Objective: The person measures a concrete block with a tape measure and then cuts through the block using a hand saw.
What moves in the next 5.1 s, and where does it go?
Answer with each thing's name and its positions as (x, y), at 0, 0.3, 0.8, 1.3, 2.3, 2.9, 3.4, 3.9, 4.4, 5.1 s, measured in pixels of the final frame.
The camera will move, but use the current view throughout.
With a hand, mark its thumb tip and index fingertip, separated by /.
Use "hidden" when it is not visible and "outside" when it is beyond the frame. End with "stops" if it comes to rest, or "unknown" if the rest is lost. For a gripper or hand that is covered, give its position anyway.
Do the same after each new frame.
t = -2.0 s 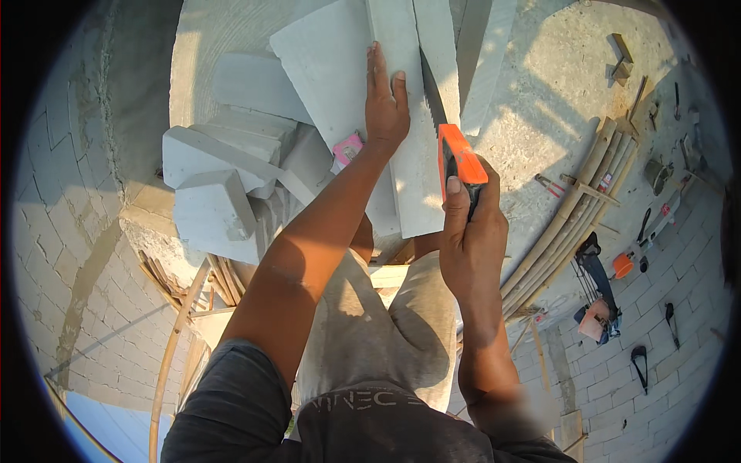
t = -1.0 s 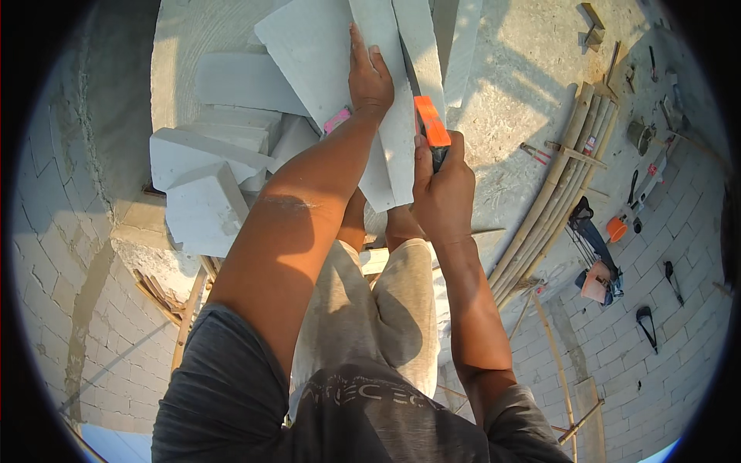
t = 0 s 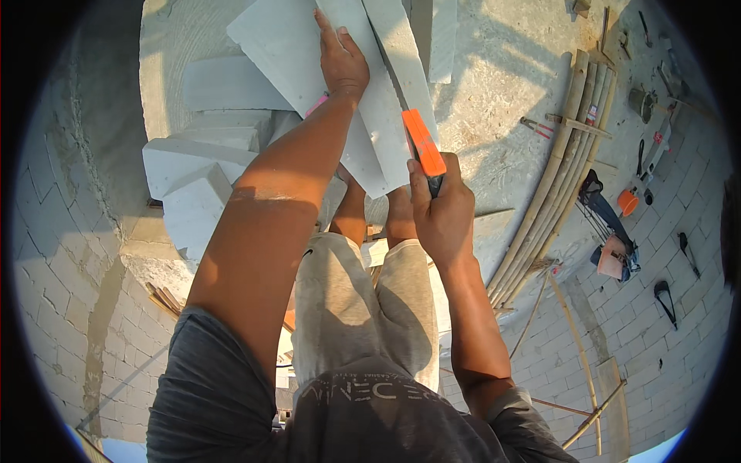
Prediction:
hand saw with orange handle: (409, 113) (418, 119) (418, 104) (418, 86) (448, 165) (438, 93) (433, 81) (430, 93) (437, 132) (445, 171)
left hand: (346, 27)/(317, 11) (362, 26)/(329, 6) (369, 87)/(352, 73) (372, 85)/(355, 74) (372, 86)/(351, 71) (388, 82)/(370, 69) (389, 81)/(370, 69) (387, 89)/(368, 76) (375, 81)/(357, 68) (366, 75)/(346, 63)
right hand: (412, 166)/(426, 161) (418, 170)/(432, 170) (416, 153)/(433, 144) (426, 134)/(443, 129) (464, 236)/(478, 220) (441, 135)/(458, 141) (439, 119)/(455, 118) (435, 129)/(453, 134) (442, 181)/(456, 179) (448, 228)/(461, 222)

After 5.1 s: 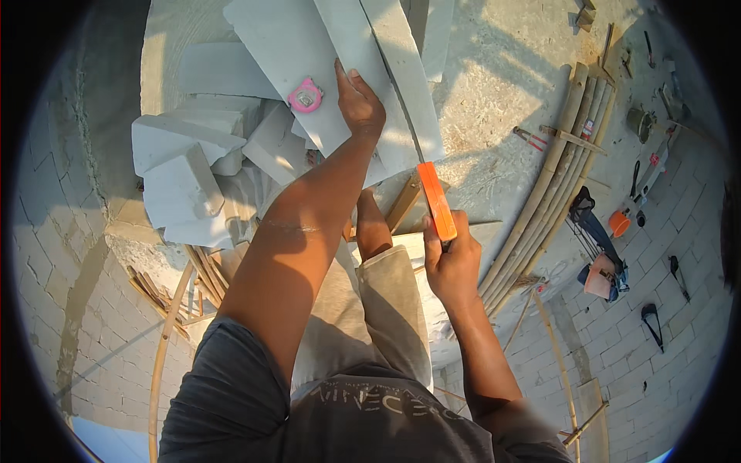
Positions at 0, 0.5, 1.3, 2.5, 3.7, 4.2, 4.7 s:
hand saw with orange handle: (423, 160) (418, 137) (429, 209) (418, 111) (437, 231) (434, 223) (434, 217)
right hand: (422, 220)/(437, 215) (418, 184)/(431, 182) (428, 285)/(444, 280) (413, 145)/(433, 149) (437, 299)/(451, 294) stops

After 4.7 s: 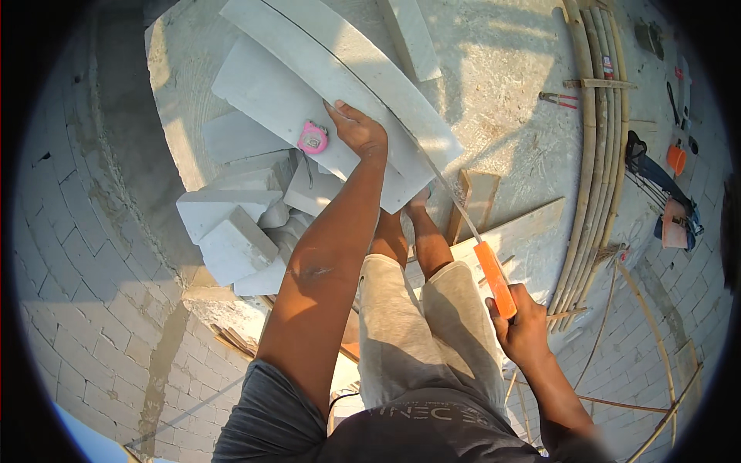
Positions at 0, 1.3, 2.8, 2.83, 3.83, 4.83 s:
hand saw with orange handle: (465, 218) (420, 157) (455, 217) (453, 216) (469, 225) (450, 178)
left hand: (338, 100)/(324, 98) (390, 43)/(372, 31) (371, 93)/(364, 54) (375, 90)/(363, 54) (392, 86)/(364, 60) (401, 89)/(380, 61)
right hand: (486, 300)/(500, 290) (419, 206)/(437, 191) (463, 296)/(478, 254) (462, 300)/(476, 256) (483, 294)/(500, 282) (462, 237)/(479, 227)

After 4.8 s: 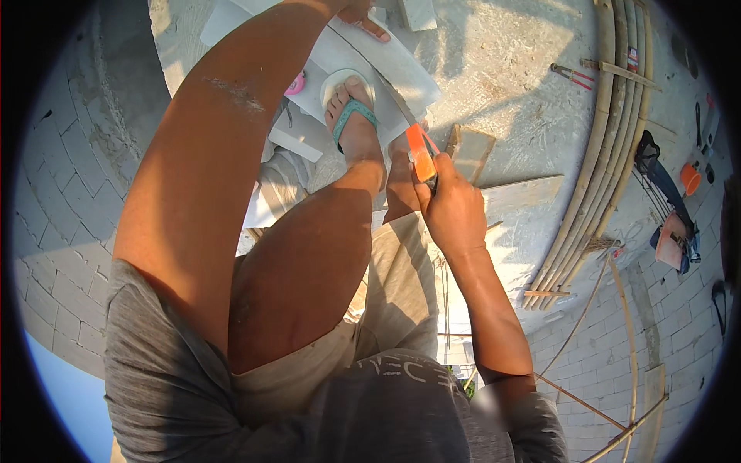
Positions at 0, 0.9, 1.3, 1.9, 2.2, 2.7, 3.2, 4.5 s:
hand saw with orange handle: (413, 127) (418, 147) (443, 188) (409, 121) (444, 191) (434, 168) (427, 150) (500, 139)
long white concrete block strip: (376, 44) (376, 44) (376, 44) (376, 44) (376, 44) (376, 44) (376, 44) (413, 44)
left hand: (375, 36)/(361, 8) (378, 47)/(371, 25) (379, 53)/(374, 30) (366, 41)/(369, 19) (334, 43)/(350, 23) (318, 30)/(336, 30) (348, 34)/(346, 2) (432, 13)/(392, 10)
right hand: (419, 189)/(438, 180) (443, 199)/(458, 202) (455, 245)/(469, 242) (412, 164)/(430, 161) (443, 247)/(459, 251) (438, 222)/(453, 229) (425, 193)/(440, 196) (454, 165)/(457, 170)

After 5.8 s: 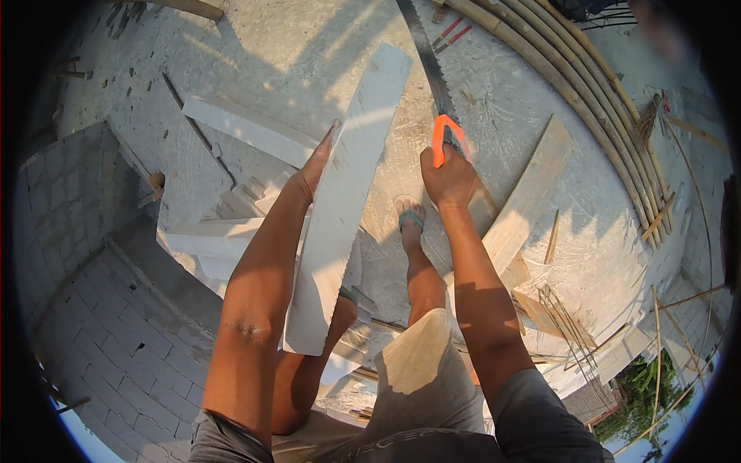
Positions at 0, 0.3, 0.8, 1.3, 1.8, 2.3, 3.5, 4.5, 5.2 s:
hand saw with orange handle: (435, 81) (474, 121) (462, 125) stops
long white concrete block strip: (347, 197) (379, 205) (327, 188) (283, 213) (281, 207) (256, 232) (240, 239) (316, 194) (500, 213)
long white concrete block strip: (232, 241) (232, 241) (232, 241) (245, 235) (247, 231) (244, 239) stops
left hand: (333, 115)/(367, 131) (353, 109)/(372, 119) (293, 170)/(301, 168) (262, 230)/(256, 245) (271, 209)/(264, 236) (272, 232)/(270, 228) (278, 236)/(283, 228) (285, 278)/(287, 273) (137, 380)/(139, 356)
right hand: (430, 154)/(440, 163) (468, 170)/(482, 163) (371, 240)/(380, 196) (324, 250)/(327, 219) (334, 236)/(333, 212) (310, 249)/(305, 223) (289, 250)/(261, 221) (401, 225)/(387, 185) (549, 262)/(550, 232)

